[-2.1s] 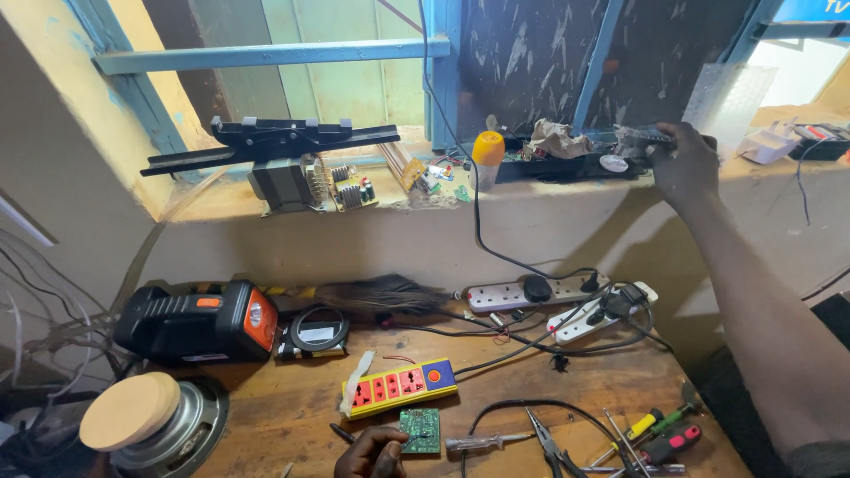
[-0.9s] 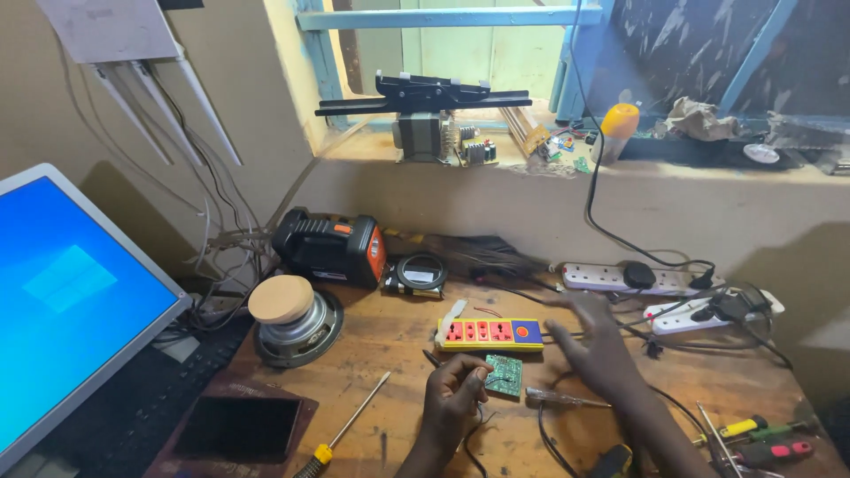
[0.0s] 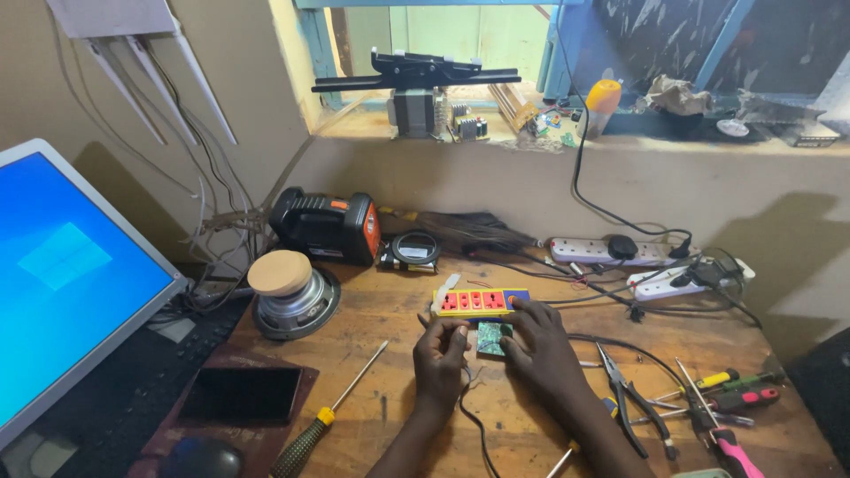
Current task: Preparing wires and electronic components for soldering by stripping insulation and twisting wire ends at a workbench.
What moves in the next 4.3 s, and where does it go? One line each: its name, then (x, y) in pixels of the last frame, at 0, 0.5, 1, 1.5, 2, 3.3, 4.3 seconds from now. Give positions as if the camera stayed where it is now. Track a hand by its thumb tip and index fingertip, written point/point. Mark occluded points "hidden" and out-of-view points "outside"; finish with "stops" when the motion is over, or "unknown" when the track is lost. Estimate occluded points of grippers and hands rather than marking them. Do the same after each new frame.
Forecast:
green circuit board: (494, 340) (494, 338) (495, 339) (533, 327) (568, 316) stops
hair whisk with yellow-banded handle: (458, 228) (458, 228) (458, 228) (458, 228) (458, 228) (459, 199) (464, 242)
left hand: (461, 328)/(468, 330) (455, 332)/(462, 326) (446, 363)/(445, 336) (455, 368)/(454, 346) (456, 365)/(455, 348) (449, 347)/(453, 345) (449, 352)/(447, 348)
right hand: (503, 340)/(502, 324) (506, 341)/(504, 323) (494, 364)/(502, 330) (547, 315)/(540, 304) (570, 322)/(568, 305) (508, 199)/(512, 190) (321, 222)/(338, 200)

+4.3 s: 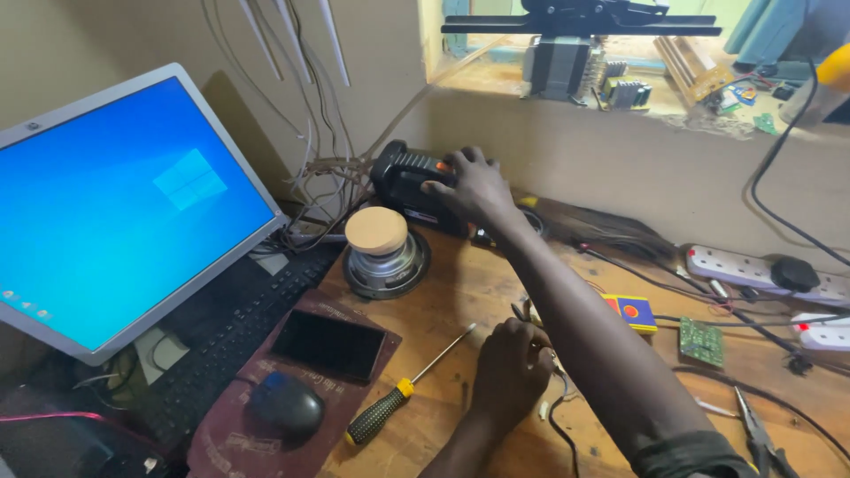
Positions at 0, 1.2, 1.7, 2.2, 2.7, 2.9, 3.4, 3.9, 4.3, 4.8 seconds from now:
disassembled soldering iron with cord: (542, 343) (539, 340) (538, 343) (536, 349) (544, 354) (549, 361) (571, 369) (587, 361) stops
black and orange flashlight: (428, 190) (425, 169) (421, 193) stops
left hand: (543, 354)/(541, 347) (544, 350)/(543, 347) (543, 352)/(542, 352) (540, 358)/(546, 345) (540, 364)/(557, 344) (542, 367)/(556, 354) (560, 375)/(584, 362) (569, 372)/(559, 339) (597, 381)/(599, 366) (587, 381)/(597, 373)
right hand: (424, 184)/(444, 162) (445, 144)/(461, 155) (432, 174)/(448, 173) (526, 248)/(527, 230) (598, 389)/(598, 363) (588, 404)/(593, 379) (597, 399)/(588, 383) (610, 397)/(601, 389) stops

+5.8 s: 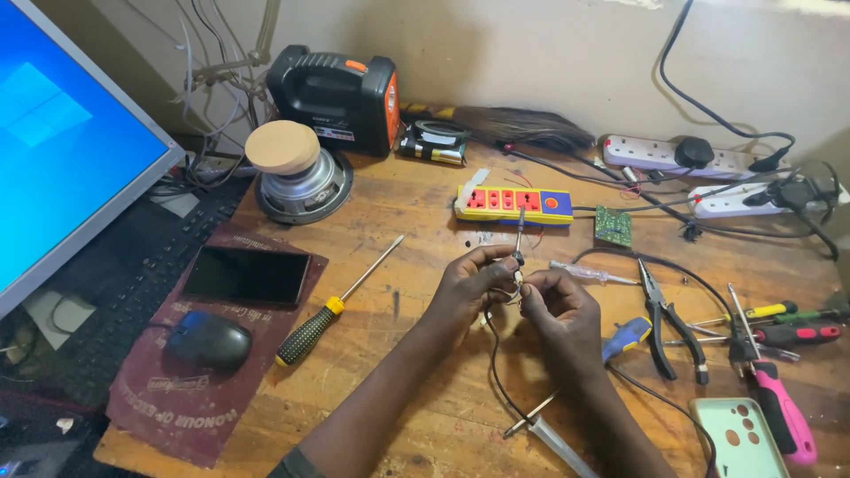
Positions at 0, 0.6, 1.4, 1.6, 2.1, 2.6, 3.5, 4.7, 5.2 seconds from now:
disassembled soldering iron with cord: (518, 260) (509, 259) (524, 266) (523, 267) (519, 269) (519, 269) (538, 272) (551, 277) (550, 278)
left hand: (513, 263)/(514, 251) (514, 270)/(520, 254) (518, 265)/(523, 250) (517, 265)/(519, 255) (517, 272)/(514, 276) (513, 276)/(512, 277) (528, 289)/(526, 292) (535, 300)/(521, 285) (534, 294)/(530, 292)
right hand: (525, 288)/(528, 283) (522, 287)/(525, 285) (538, 281)/(530, 270) (542, 280)/(531, 269) (532, 283)/(522, 273) (533, 284)/(520, 278) (546, 271)/(534, 279) (571, 267)/(550, 260) (571, 267)/(549, 258)

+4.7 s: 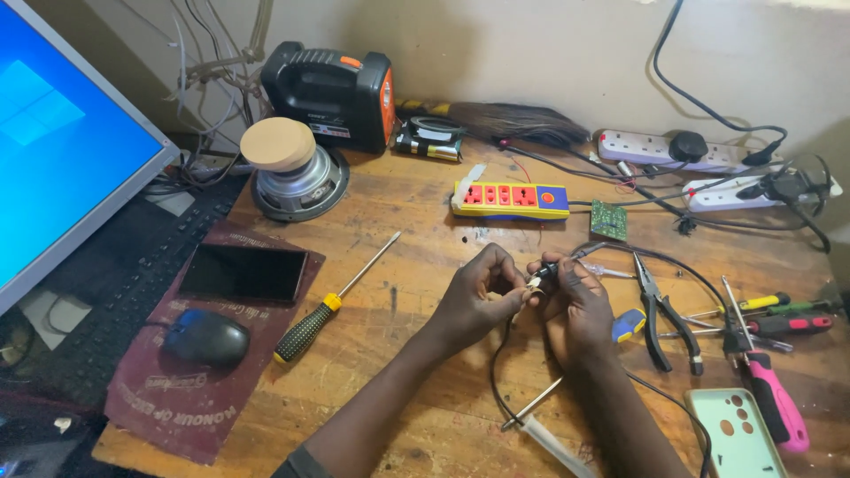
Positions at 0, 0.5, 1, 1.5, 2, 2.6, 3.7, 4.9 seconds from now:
left hand: (529, 294)/(515, 279) (529, 287)/(525, 285) (531, 292)/(521, 291) (534, 293)/(524, 296) (518, 282)/(518, 275) (513, 292)/(509, 296) (524, 287)/(517, 283) (517, 289)/(521, 288)

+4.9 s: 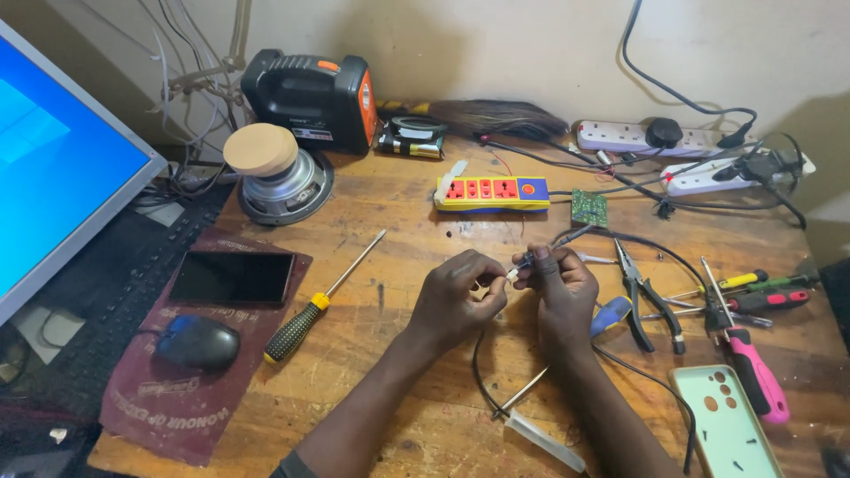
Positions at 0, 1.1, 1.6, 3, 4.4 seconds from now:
disassembled soldering iron with cord: (526, 264) (510, 259) (490, 255) stops
left hand: (500, 280)/(503, 279) (494, 279)/(492, 280) (487, 271)/(489, 269) (493, 265)/(492, 262) (493, 267)/(493, 270)
right hand: (541, 247)/(531, 254) (508, 279)/(505, 282) (507, 268)/(507, 268) stops

